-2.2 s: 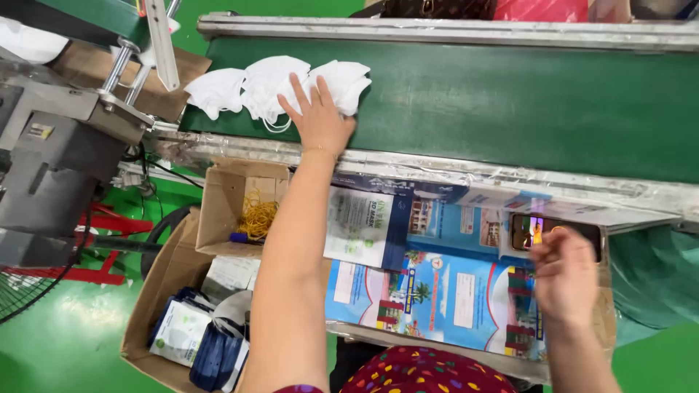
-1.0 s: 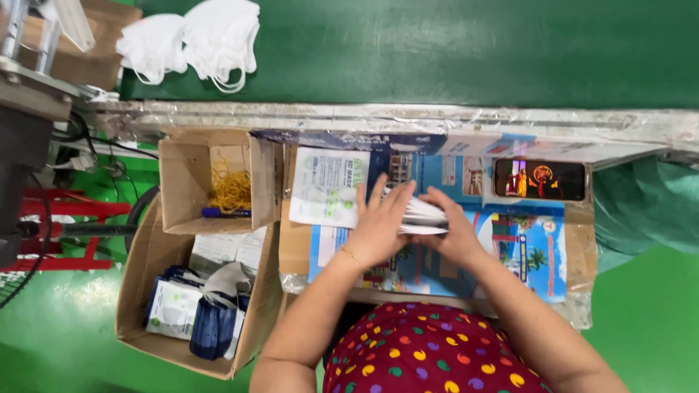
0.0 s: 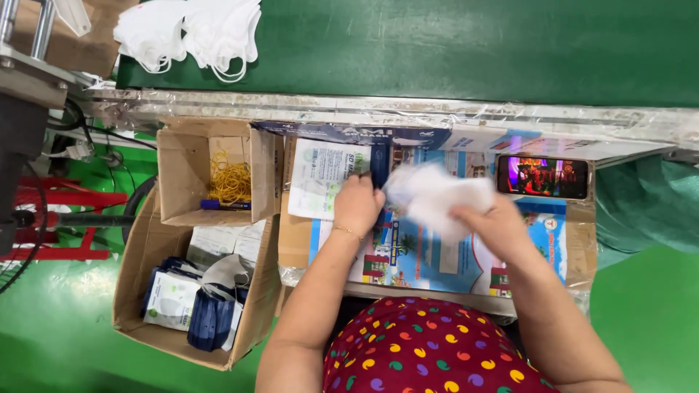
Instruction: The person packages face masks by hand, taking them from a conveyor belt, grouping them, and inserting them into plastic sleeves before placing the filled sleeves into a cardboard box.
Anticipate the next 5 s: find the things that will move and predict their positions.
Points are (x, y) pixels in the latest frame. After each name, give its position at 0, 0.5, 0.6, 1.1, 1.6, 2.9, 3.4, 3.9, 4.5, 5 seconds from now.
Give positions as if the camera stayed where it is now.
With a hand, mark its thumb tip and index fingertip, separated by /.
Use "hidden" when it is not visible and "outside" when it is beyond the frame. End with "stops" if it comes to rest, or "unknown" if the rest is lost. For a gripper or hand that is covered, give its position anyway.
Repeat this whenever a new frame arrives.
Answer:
stack of white masks: (442, 199) (398, 214) (418, 203) (420, 199) hidden hidden hidden hidden hidden hidden
stack of white masks: (222, 33) (222, 33) (222, 33) (222, 33) (222, 33) (332, 15) (428, 197) (432, 208) (526, 266) (454, 203)
white and navy mask pouch: (333, 178) (354, 179) (371, 169) (393, 235) (394, 239) hidden hidden hidden hidden hidden
left hand: (377, 191)/(369, 176) (392, 206)/(386, 198) (389, 203)/(385, 200) (394, 190)/(390, 186) (406, 217)/(399, 207) (324, 35)/(323, 16) (406, 202)/(373, 145) (414, 212)/(428, 180) (386, 190)/(381, 167) (380, 181)/(373, 186)
right hand: (460, 204)/(456, 203) (406, 208)/(406, 195) (419, 200)/(421, 189) (418, 222)/(413, 206) (424, 232)/(420, 206) (500, 181)/(491, 175) (451, 210)/(456, 191) (422, 224)/(439, 190) (473, 225)/(470, 217) (478, 203)/(473, 203)

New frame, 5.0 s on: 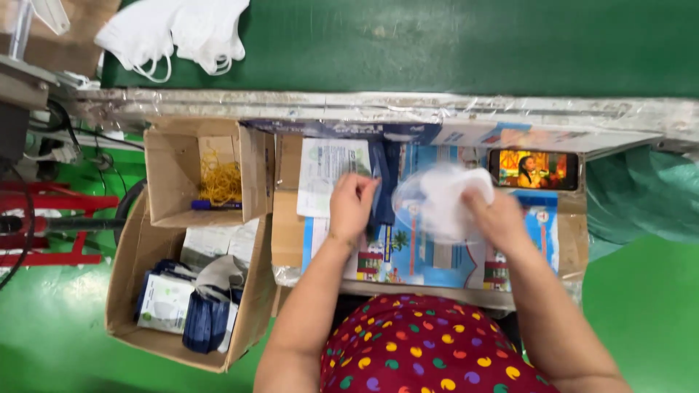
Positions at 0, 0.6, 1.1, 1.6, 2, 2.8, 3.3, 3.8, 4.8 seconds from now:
stack of white masks: (450, 202) (438, 204) (421, 210) hidden hidden hidden hidden hidden hidden
stack of white masks: (209, 31) (209, 31) (209, 31) (209, 31) (209, 31) outside (430, 181) (432, 216) (406, 243)
white and navy mask pouch: (343, 177) (383, 187) (394, 251) (397, 248) (400, 242) (574, 48) stops
left hand: (375, 180)/(368, 185) (403, 215)/(397, 216) (394, 204)/(388, 196) (404, 214)/(393, 209) (394, 210)/(391, 204) (292, 35)/(287, 12) (403, 193)/(375, 152) (424, 226)/(433, 186) (390, 180)/(380, 184)
right hand: (473, 201)/(469, 201) (431, 203)/(434, 191) (419, 231)/(414, 217) (422, 227)/(423, 214) (436, 218)/(439, 221) (433, 203)/(433, 196) (445, 194)/(452, 176) (415, 226)/(416, 204) (431, 243)/(425, 225)

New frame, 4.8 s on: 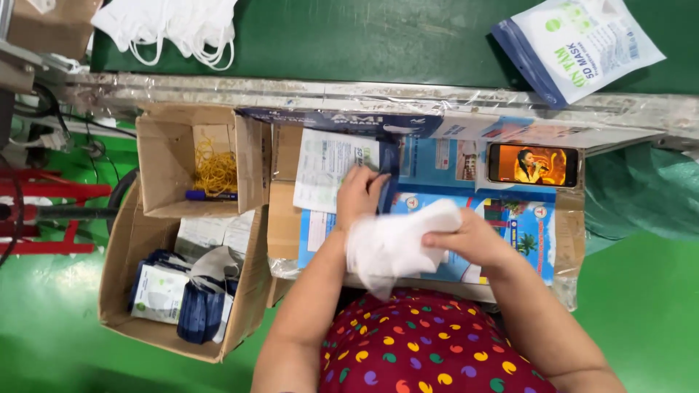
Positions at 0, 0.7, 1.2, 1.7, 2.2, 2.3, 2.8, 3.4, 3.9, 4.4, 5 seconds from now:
stack of white masks: (402, 242) (419, 194) hidden hidden hidden hidden hidden hidden hidden hidden hidden
stack of white masks: (202, 24) (202, 24) (202, 24) (202, 24) (202, 24) (202, 24) (202, 24) (221, 1) (382, 109) (405, 208) (410, 205)
white and navy mask pouch: (342, 169) (398, 222) (395, 245) (398, 234) (644, 22) outside outside outside hidden hidden hidden
left hand: (385, 177)/(376, 181) (394, 189)/(384, 161) (406, 211)/(401, 206) (399, 201)/(392, 200) (397, 199)/(388, 171) (393, 199)/(386, 172) (362, 191)/(358, 168) (262, 55)/outside (350, 129)/(359, 109) (391, 220)/(383, 168) (400, 219)/(409, 179)
right hand: (427, 241)/(421, 223) (417, 225)/(410, 215) (421, 218)/(426, 196) (420, 219)/(427, 218) (441, 183)/(440, 176) (419, 196)/(421, 190) (416, 209)/(416, 201) (419, 206)/(419, 198) (430, 195)/(426, 189) (416, 223)/(426, 188) (404, 221)/(414, 192)

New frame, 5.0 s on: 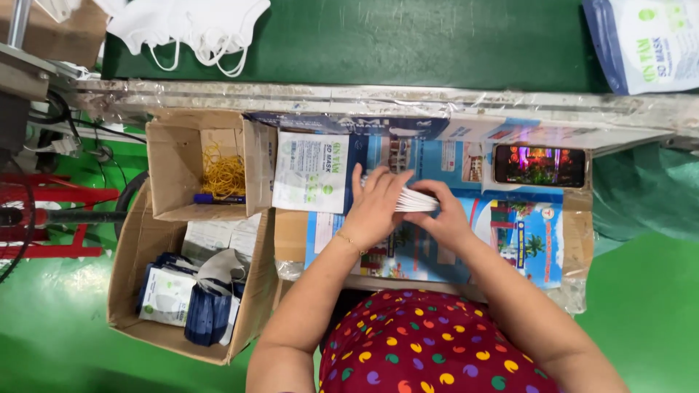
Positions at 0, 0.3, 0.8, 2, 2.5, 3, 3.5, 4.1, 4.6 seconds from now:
stack of white masks: (413, 200) (421, 208) (511, 215) (410, 229) hidden hidden hidden hidden hidden
stack of white masks: (218, 24) (218, 24) (218, 24) (218, 24) (218, 24) (218, 24) (218, 24) (218, 24) outside
white and navy mask pouch: (319, 172) (319, 172) (317, 168) (392, 240) (395, 241) (401, 235) outside stops
left hand: (402, 215)/(411, 174) (371, 192)/(380, 168) (351, 165)/(345, 163) (397, 203)/(399, 203) (404, 213)/(401, 206) (395, 204)/(394, 200) (371, 200)/(366, 172) (352, 186)/(342, 164) (289, 34)/outside
right hand: (406, 217)/(416, 188) (438, 221)/(431, 207) (473, 195)/(465, 194) (412, 241)/(399, 227) (413, 219)/(412, 216) (425, 215)/(434, 217) (443, 186)/(441, 182) (426, 197)/(427, 192) (429, 193)/(430, 188)

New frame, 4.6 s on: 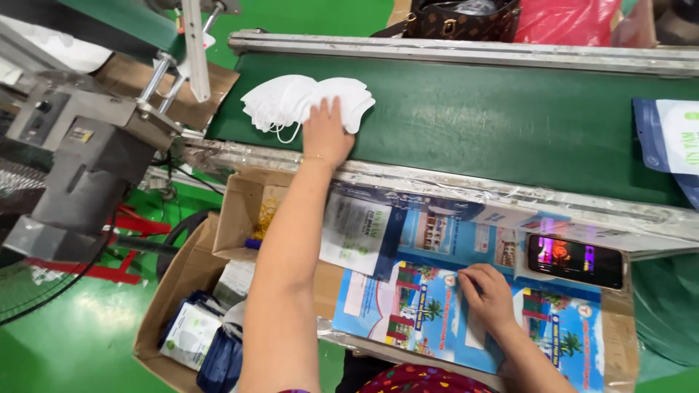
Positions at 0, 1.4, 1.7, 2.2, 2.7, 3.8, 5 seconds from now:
stack of white masks: (341, 100) (458, 293) (587, 373) (424, 311) (452, 278) hidden hidden
stack of white masks: (278, 102) (278, 102) (278, 102) (278, 102) (278, 102) (278, 102) (348, 103)
white and navy mask pouch: (362, 233) (362, 233) (366, 236) (380, 240) (406, 257) (427, 315) (675, 162)
left hand: (354, 130)/(337, 93) (438, 306)/(459, 273) (393, 259)/(389, 238) (400, 250)/(392, 252) (432, 286)/(425, 284) (435, 290)/(435, 281) (340, 127)/(333, 129)
right hand: (461, 278)/(462, 273) (444, 298)/(445, 285) (495, 313)/(483, 307) (444, 308)/(442, 293) (445, 292)/(442, 284) (443, 298)/(442, 291) (454, 277)/(456, 272)

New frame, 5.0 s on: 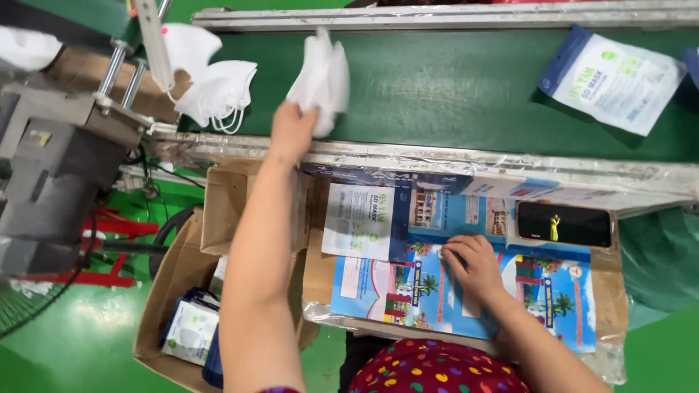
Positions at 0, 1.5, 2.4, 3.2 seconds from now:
stack of white masks: (320, 82) (446, 264) (418, 273) (442, 272)
white and navy mask pouch: (366, 222) (366, 222) (390, 236) (421, 292)
left hand: (316, 109)/(309, 111) (419, 273)/(439, 246) (417, 253)/(409, 252) (426, 256)/(424, 251)
right hand: (445, 254)/(447, 249) (449, 279)/(438, 261) (430, 273)/(434, 247) (435, 290)/(427, 273)

